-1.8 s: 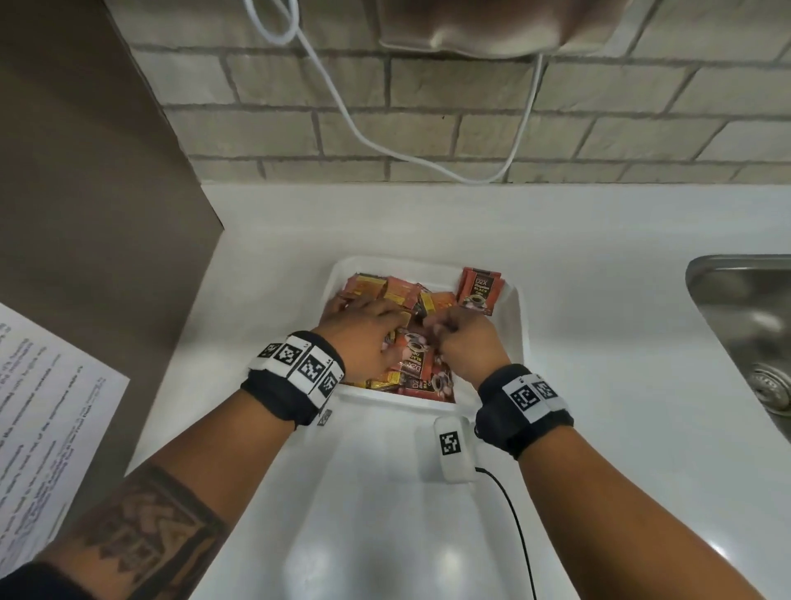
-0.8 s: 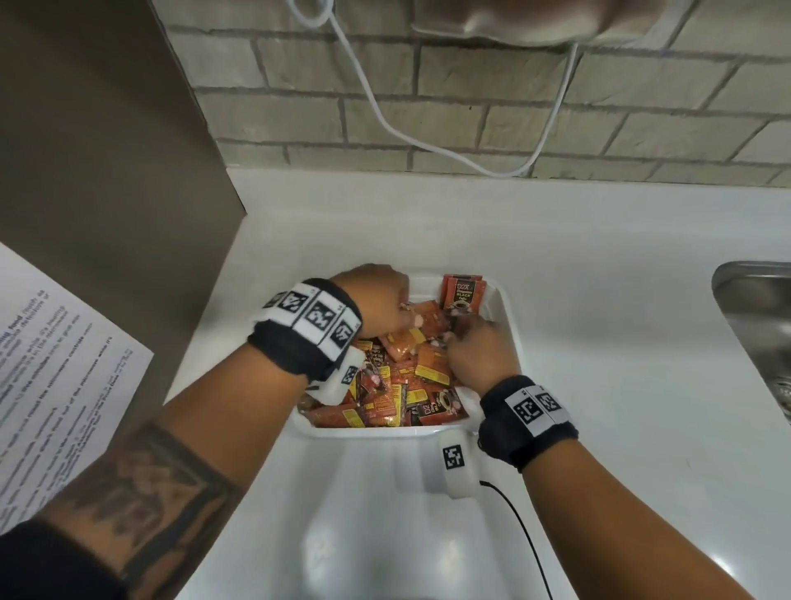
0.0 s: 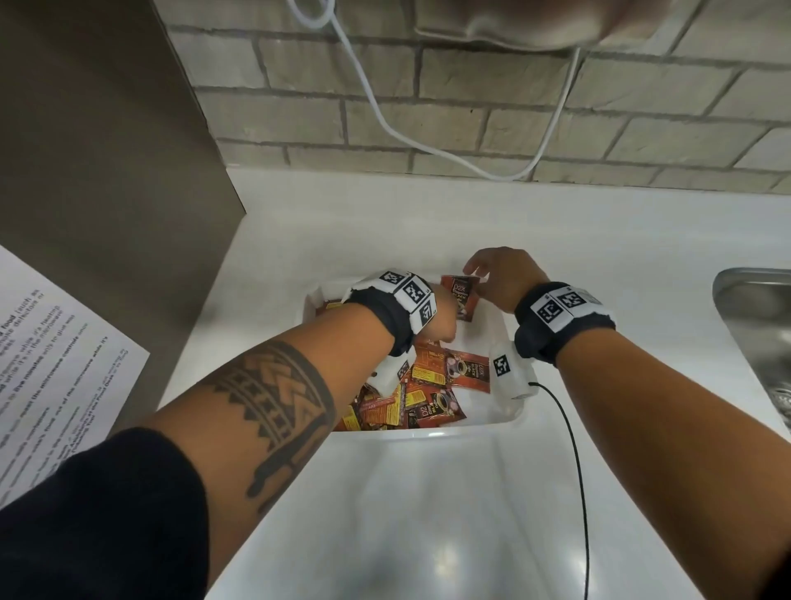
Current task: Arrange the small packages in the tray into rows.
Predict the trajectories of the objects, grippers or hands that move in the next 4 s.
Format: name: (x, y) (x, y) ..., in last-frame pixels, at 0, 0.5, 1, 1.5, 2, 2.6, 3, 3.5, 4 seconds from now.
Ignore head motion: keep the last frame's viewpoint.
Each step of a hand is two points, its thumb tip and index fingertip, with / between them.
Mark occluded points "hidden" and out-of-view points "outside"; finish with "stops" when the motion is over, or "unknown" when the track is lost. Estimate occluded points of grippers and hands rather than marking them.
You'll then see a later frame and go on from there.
bunch of orange coffee sachets: hidden hidden hidden (480, 375) (442, 336) (490, 334) (469, 354) (448, 358) (453, 358)
left hand: (449, 331)/(436, 322) (440, 342)/(434, 336) (434, 358)/(440, 318) (427, 360)/(427, 320) (460, 324)/(436, 317) (453, 363)/(449, 342) (440, 353)/(431, 326) (420, 341)/(444, 329) (435, 364)/(449, 333)
right hand: (476, 284)/(469, 274) (471, 312)/(474, 311) (462, 373)/(461, 359) (463, 364)/(471, 350) (441, 330)/(444, 316) (488, 324)/(485, 318) (462, 351)/(467, 349) (452, 357)/(454, 346) (450, 354)/(450, 343)

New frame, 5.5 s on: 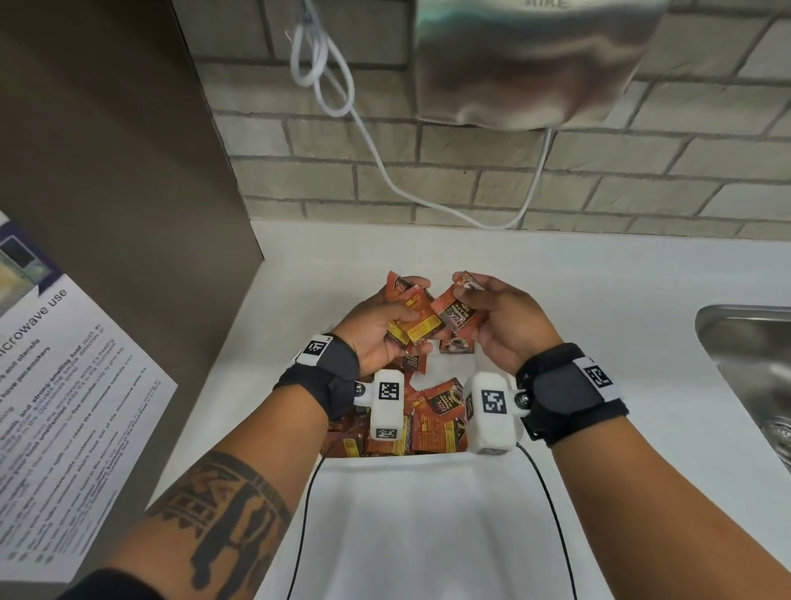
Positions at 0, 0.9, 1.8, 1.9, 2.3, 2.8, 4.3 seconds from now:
bunch of orange coffee sachets: (423, 314) (414, 298) (425, 296) (425, 297) (426, 298) (433, 292) (414, 289)
left hand: (418, 318)/(432, 287) (429, 316)/(436, 289) (429, 311)/(444, 280) (434, 309)/(443, 280) (433, 301)/(450, 280) (426, 279)/(440, 283) (412, 267)/(425, 278)
right hand: (456, 293)/(453, 278) (453, 315)/(456, 304) (421, 328)/(443, 282) (435, 319)/(460, 277) (461, 314)/(451, 289) (460, 296)/(469, 280) (461, 286)/(464, 274)

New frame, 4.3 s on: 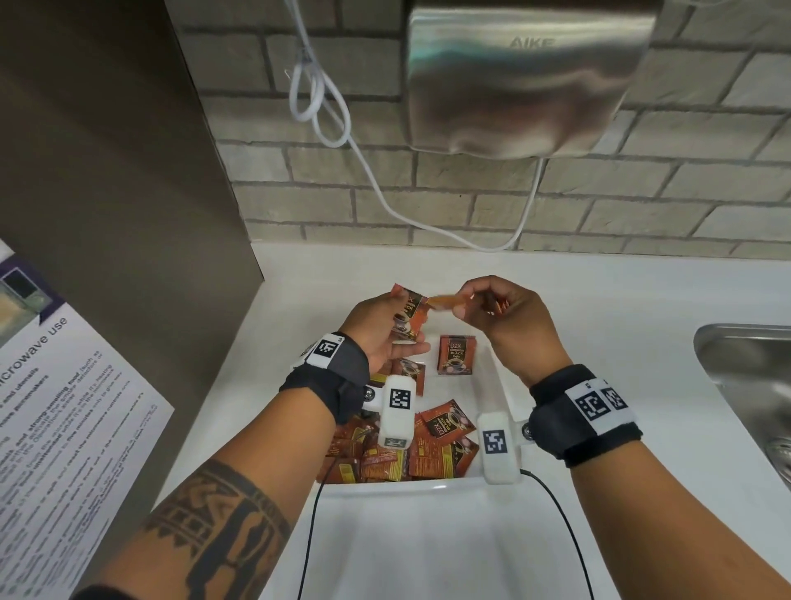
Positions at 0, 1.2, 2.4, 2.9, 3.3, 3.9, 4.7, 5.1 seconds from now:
bunch of orange coffee sachets: (410, 313) (428, 320) (467, 323) (455, 319) (461, 308) (463, 314) hidden hidden
orange coffee sachet: hidden hidden hidden hidden hidden (469, 315) (459, 352) (463, 355)
left hand: (408, 290)/(421, 301) (442, 329)/(445, 309) (475, 369)/(490, 278) (466, 360)/(476, 271) (482, 305)/(493, 280) (484, 341)/(483, 299) (464, 388)/(453, 393) (458, 386)/(447, 376)
right hand: (457, 309)/(459, 298) (476, 302)/(478, 270) (443, 322)/(435, 311) (456, 315)/(456, 313) (472, 313)/(467, 298) (480, 304)/(479, 299) (474, 349)/(470, 350) (479, 352)/(474, 349)

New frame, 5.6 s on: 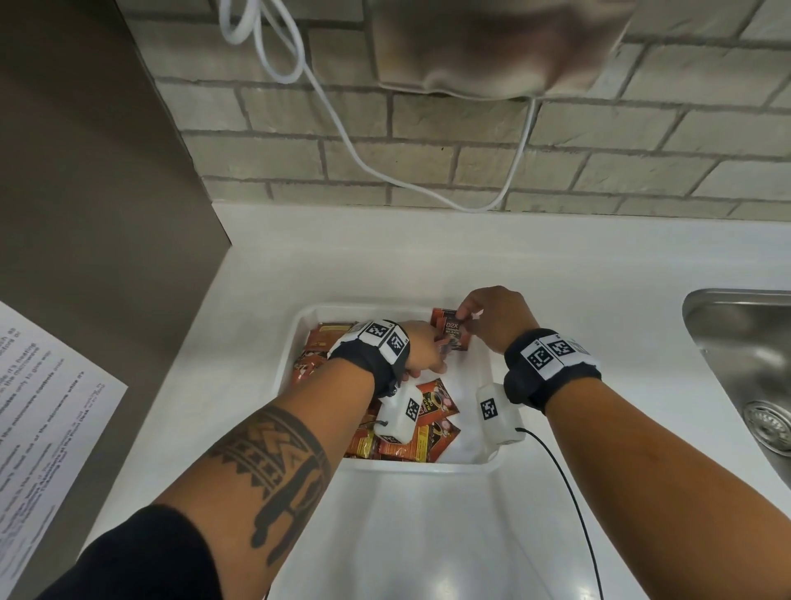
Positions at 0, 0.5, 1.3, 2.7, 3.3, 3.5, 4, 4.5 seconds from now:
bunch of orange coffee sachets: hidden hidden (428, 308) (436, 366) (439, 331) (443, 326) (416, 333) (427, 369)
orange coffee sachet: hidden hidden hidden hidden (443, 315) (447, 320) (458, 328) (453, 331)
left hand: (443, 365)/(436, 352) (429, 358)/(428, 352) (453, 324)/(447, 310) (460, 364)/(445, 376) (464, 335)/(468, 325) (464, 347)/(470, 326) (434, 355)/(425, 357) (446, 364)/(429, 374)
right hand: (466, 325)/(461, 321) (467, 308)/(464, 296) (469, 298)/(463, 292) (465, 320)/(462, 316) (460, 315)/(461, 310) (460, 309)/(459, 306) (477, 309)/(475, 312) (472, 319)/(468, 322)

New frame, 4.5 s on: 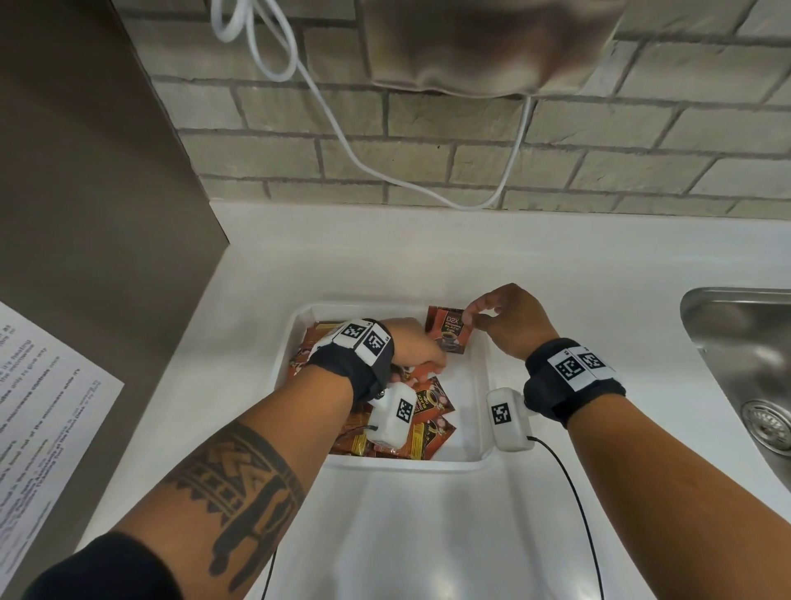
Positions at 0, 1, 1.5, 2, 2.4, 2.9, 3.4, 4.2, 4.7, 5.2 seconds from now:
bunch of orange coffee sachets: (423, 367) (443, 362) (444, 325) (412, 331) (444, 358) (450, 351) (447, 344) (448, 326) stops
left hand: (442, 362)/(425, 372) (462, 365)/(437, 372) (460, 350)/(468, 329) (436, 353)/(420, 360) (455, 370)/(437, 380) (461, 366)/(442, 378) (450, 364)/(443, 372) (466, 355)/(450, 347) (463, 371)/(447, 375) (462, 365)/(446, 365)

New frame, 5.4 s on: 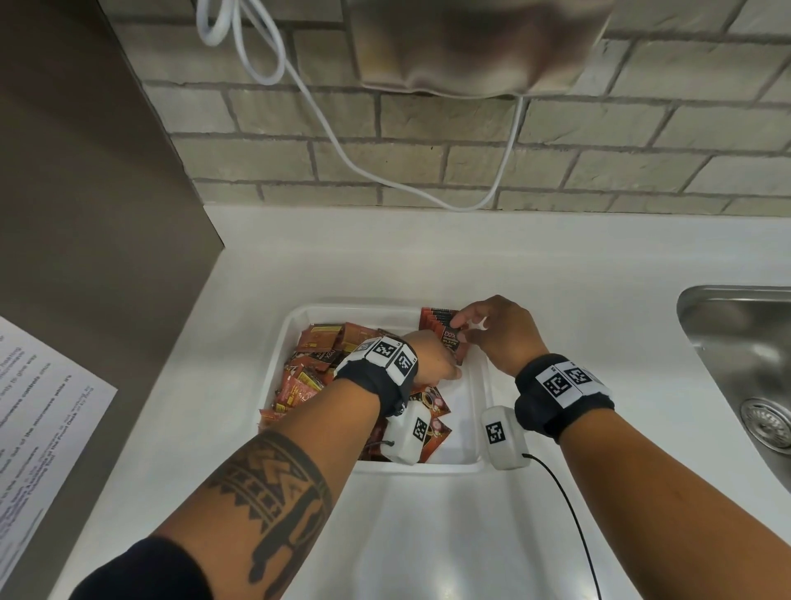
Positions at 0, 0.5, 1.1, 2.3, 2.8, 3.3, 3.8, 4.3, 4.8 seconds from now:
handful of orange coffee sachets: hidden hidden (423, 403) (409, 413) (419, 396) (425, 365) (408, 317) (387, 315) (370, 313)
left hand: (459, 371)/(443, 372) (458, 370)/(451, 367) (408, 397)/(408, 386) (396, 403)/(407, 387) (382, 407)/(390, 377) (411, 360)/(404, 356) (409, 293)/(418, 262) (384, 290)/(395, 276) (363, 292)/(367, 274)
right hand: (463, 333)/(455, 325) (463, 329)/(457, 319) (419, 431)/(417, 387) (409, 422)/(412, 401) (428, 403)/(432, 404) (430, 367)/(426, 358) (407, 303)/(400, 292) (394, 305)/(404, 297) (394, 297)/(404, 301)

